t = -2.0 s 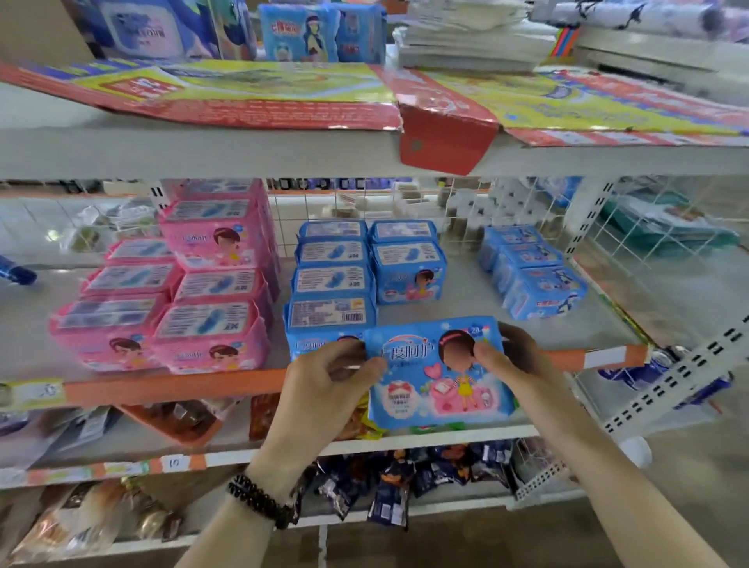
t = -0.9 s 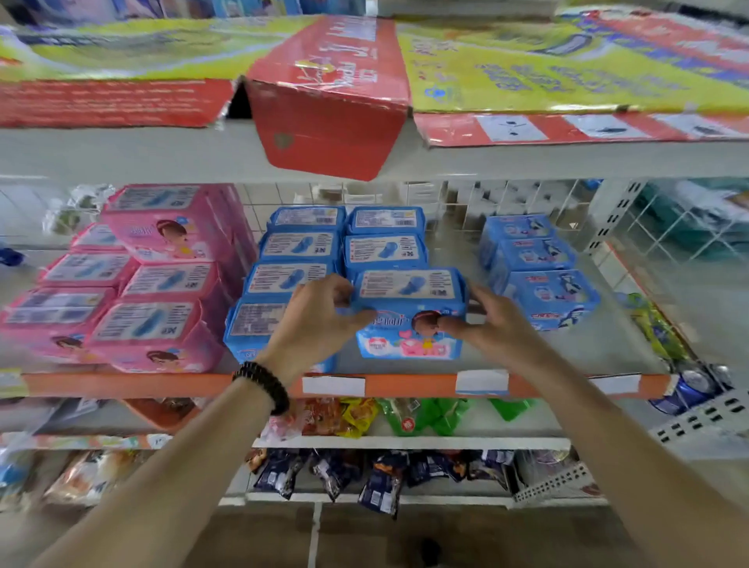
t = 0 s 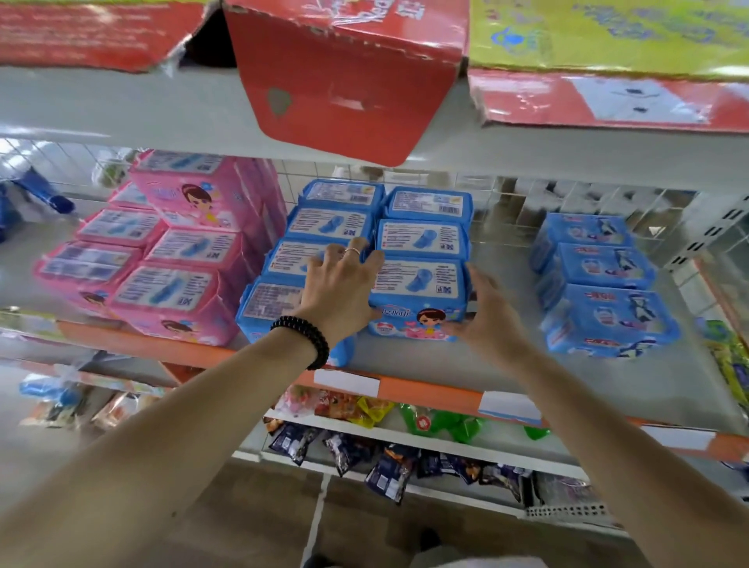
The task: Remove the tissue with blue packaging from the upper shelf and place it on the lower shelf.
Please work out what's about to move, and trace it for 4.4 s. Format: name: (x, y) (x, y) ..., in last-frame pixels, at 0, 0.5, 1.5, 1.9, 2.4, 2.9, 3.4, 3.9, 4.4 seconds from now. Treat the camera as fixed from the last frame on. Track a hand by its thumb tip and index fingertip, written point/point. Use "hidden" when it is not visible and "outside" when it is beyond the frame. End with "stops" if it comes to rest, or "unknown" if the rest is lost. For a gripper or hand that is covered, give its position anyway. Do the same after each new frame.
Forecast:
left hand: (381, 315)/(373, 262) (379, 315)/(376, 238) (386, 309)/(383, 234) (387, 307)/(382, 233) (300, 365)/(277, 261) (290, 352)/(294, 259) (316, 337)/(298, 243) (338, 291)/(320, 244) (336, 290)/(321, 244)
right hand: (438, 328)/(457, 270) (417, 327)/(467, 260) (405, 309)/(428, 245) (406, 305)/(429, 243) (417, 319)/(477, 254) (414, 313)/(454, 260) (422, 333)/(483, 261) (407, 328)/(428, 274) (401, 318)/(451, 238)

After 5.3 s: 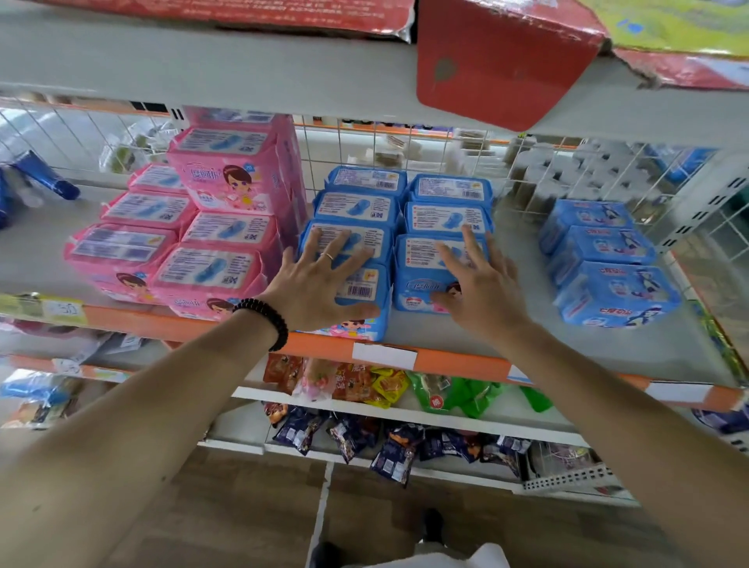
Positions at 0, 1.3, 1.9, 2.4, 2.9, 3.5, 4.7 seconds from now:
left hand: (376, 307)/(369, 245) (366, 354)/(362, 279) (432, 377)/(402, 287) (530, 415)/(449, 247) unknown
right hand: (433, 293)/(443, 241) (487, 344)/(531, 279) (515, 337)/(549, 235) (577, 364)/(644, 207) unknown

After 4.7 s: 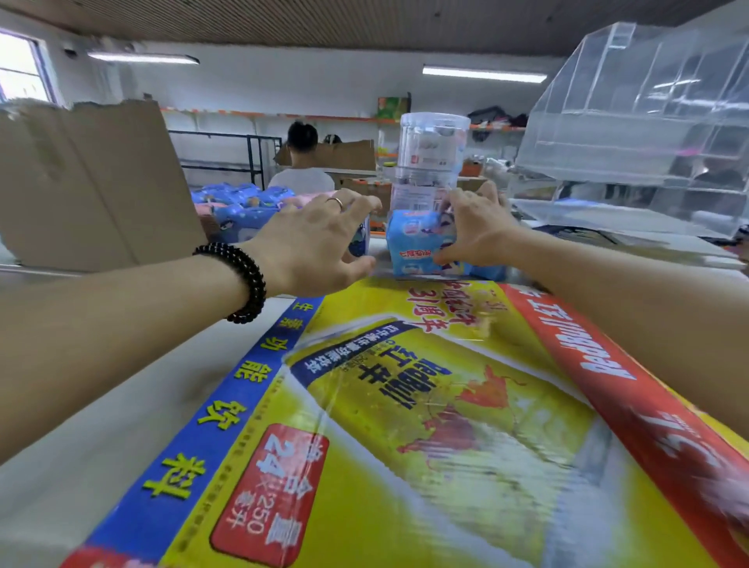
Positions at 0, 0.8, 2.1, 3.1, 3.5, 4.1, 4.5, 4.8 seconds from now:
light blue tissue pack with red lettering: (424, 244) outside hidden outside outside outside outside outside

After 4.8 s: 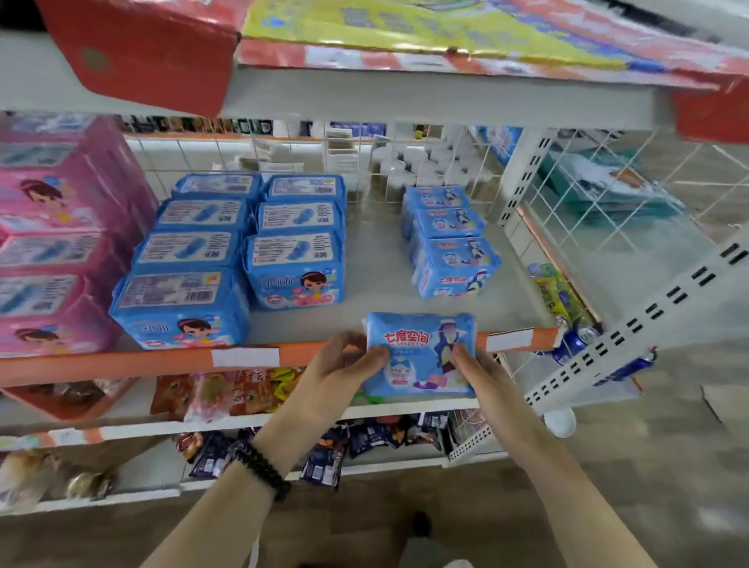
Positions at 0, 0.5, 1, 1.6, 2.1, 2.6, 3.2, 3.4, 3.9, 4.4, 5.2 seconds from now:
light blue tissue pack with red lettering: (419, 355) (485, 305) (479, 296) (480, 291) (484, 294) (491, 295) (487, 298) (476, 301) stops
left hand: (388, 348)/(379, 355) (452, 309)/(441, 310) (442, 316)/(439, 306) (450, 316)/(434, 262) (455, 320)/(440, 267) (456, 329)/(425, 277) (449, 324)/(439, 274) (444, 320)/(419, 276) (417, 295)/(395, 255) (351, 326)/(335, 264) unknown
right hand: (452, 340)/(432, 345) (493, 315)/(488, 301) (483, 321)/(488, 279) (484, 314)/(498, 259) (488, 318)/(492, 269) (494, 324)/(498, 268) (483, 322)/(488, 280) (490, 312)/(513, 265) (463, 293)/(482, 238) (378, 323)/(417, 239) unknown

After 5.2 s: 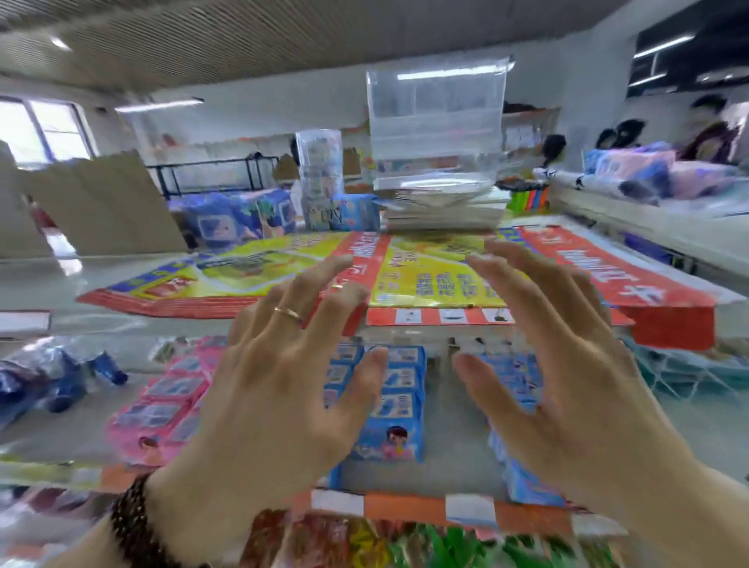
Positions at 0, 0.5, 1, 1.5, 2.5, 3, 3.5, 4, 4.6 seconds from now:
light blue tissue pack with red lettering: (358, 212) (358, 212) (358, 212) (359, 215) (324, 202) (364, 290) (326, 434) outside outside
left hand: (378, 351)/(363, 294) (303, 216)/(298, 185) (276, 210)/(280, 192) (263, 228)/(268, 214) (308, 221)/(307, 173) (363, 379)/(330, 281) (337, 499)/(300, 433) outside/(238, 543) outside
right hand: (467, 349)/(471, 261) (349, 210)/(352, 153) (327, 200)/(328, 176) (345, 214)/(362, 199) (322, 220)/(329, 155) (495, 307)/(508, 227) (293, 551)/(372, 415) outside outside

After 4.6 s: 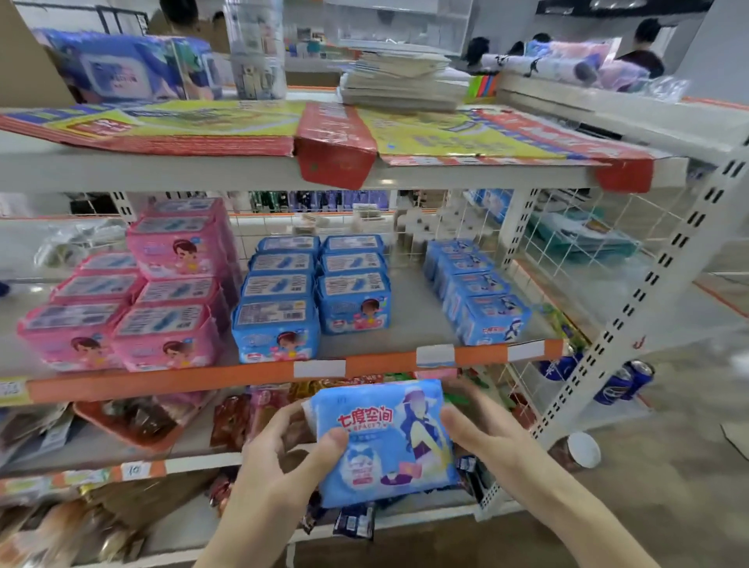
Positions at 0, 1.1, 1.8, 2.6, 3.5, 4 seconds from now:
light blue tissue pack with red lettering: (383, 442) (499, 358) (457, 260) (458, 227) (464, 227) (464, 227)
left hand: (356, 437)/(343, 409) (478, 371)/(463, 351) (437, 270)/(429, 256) (442, 239)/(433, 227) (454, 272)/(437, 263) (492, 334)/(462, 296)
right hand: (444, 411)/(425, 383) (519, 358)/(515, 333) (474, 264)/(471, 264) (469, 228)/(466, 223) (512, 259)/(503, 263) (513, 288)/(503, 283)

